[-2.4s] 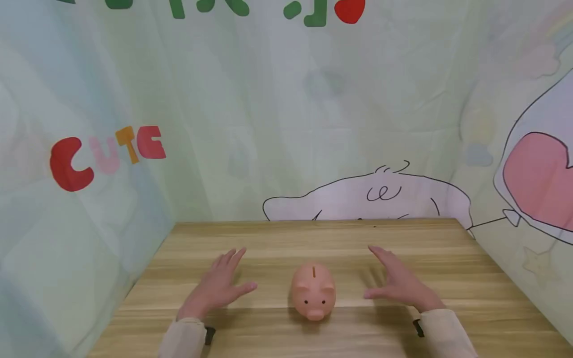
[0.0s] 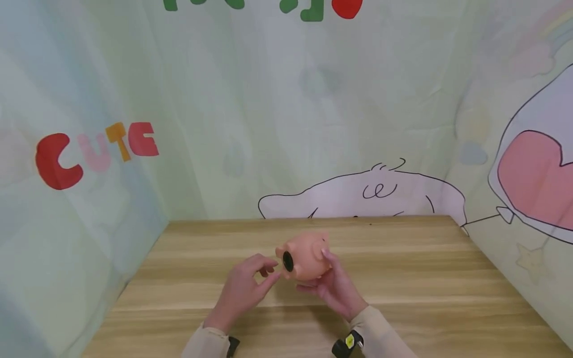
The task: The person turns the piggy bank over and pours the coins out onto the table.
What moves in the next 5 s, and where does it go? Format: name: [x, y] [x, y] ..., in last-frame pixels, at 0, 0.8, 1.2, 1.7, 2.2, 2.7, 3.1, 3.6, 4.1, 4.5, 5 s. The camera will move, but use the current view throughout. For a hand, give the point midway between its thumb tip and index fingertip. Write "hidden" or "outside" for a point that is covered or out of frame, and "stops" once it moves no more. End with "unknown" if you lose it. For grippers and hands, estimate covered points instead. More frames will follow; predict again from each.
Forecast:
pink piggy bank: [305, 257] [303, 258] [305, 258] [307, 258] [314, 254] [321, 254] [322, 255] [326, 253] [328, 249] [324, 253] [318, 252]
black round plug: [287, 261] [285, 263] [287, 262] [289, 261] [282, 261] [261, 278] [250, 289] [249, 296] [245, 294] stops
left hand: [269, 269] [275, 263] [276, 262] [276, 262] [268, 261] [244, 281] [233, 288] [240, 280] [285, 248] [294, 241] [295, 242]
right hand: [304, 248] [302, 248] [302, 249] [305, 248] [314, 244] [321, 246] [321, 246] [326, 242] [323, 241] [317, 243] [314, 243]

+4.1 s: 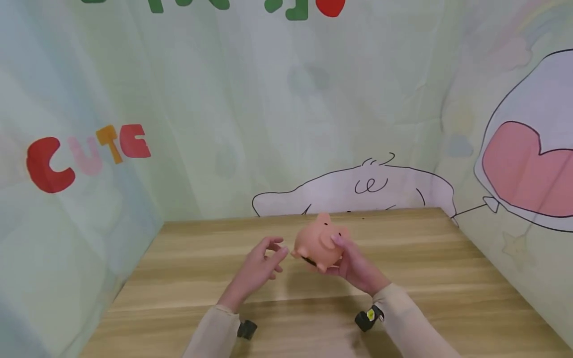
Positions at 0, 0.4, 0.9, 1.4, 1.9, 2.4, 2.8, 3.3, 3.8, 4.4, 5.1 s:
pink piggy bank: [320, 244] [316, 247] [310, 247] [307, 248] [308, 253] [309, 249] [309, 247] stops
left hand: [277, 244] [286, 237] [287, 238] stops

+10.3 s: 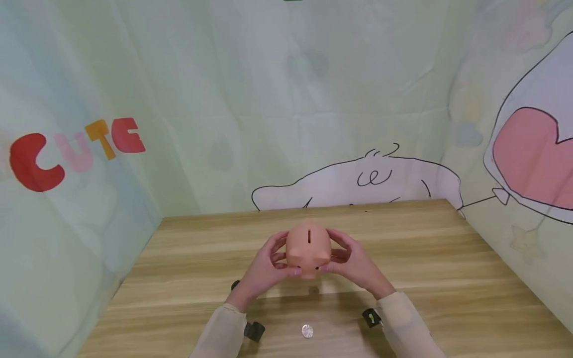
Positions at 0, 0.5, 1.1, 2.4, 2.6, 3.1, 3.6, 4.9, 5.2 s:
pink piggy bank: [308, 250] [308, 249] [309, 251] [312, 254] [312, 255] [310, 254] [310, 252] [311, 249] [310, 261]

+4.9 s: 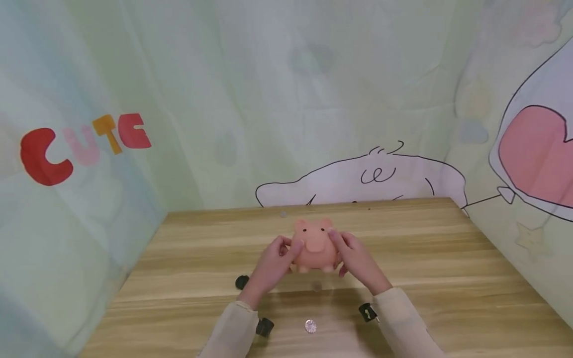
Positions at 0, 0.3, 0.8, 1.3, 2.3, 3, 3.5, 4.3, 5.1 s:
pink piggy bank: [314, 246] [313, 258] [314, 248] [313, 254] [314, 248] [315, 262] [315, 255] stops
right hand: [316, 237] [317, 246] [315, 239] [315, 249] [316, 245] [317, 251] [316, 245] stops

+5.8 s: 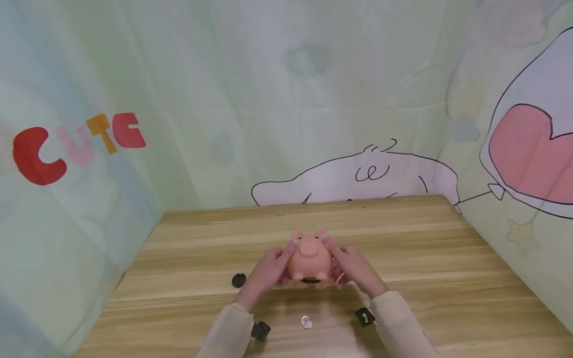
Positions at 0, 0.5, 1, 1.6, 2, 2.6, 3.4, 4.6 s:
right hand: [312, 251] [312, 251] [313, 247] [315, 242] [318, 242] [316, 240] [317, 240] [317, 251]

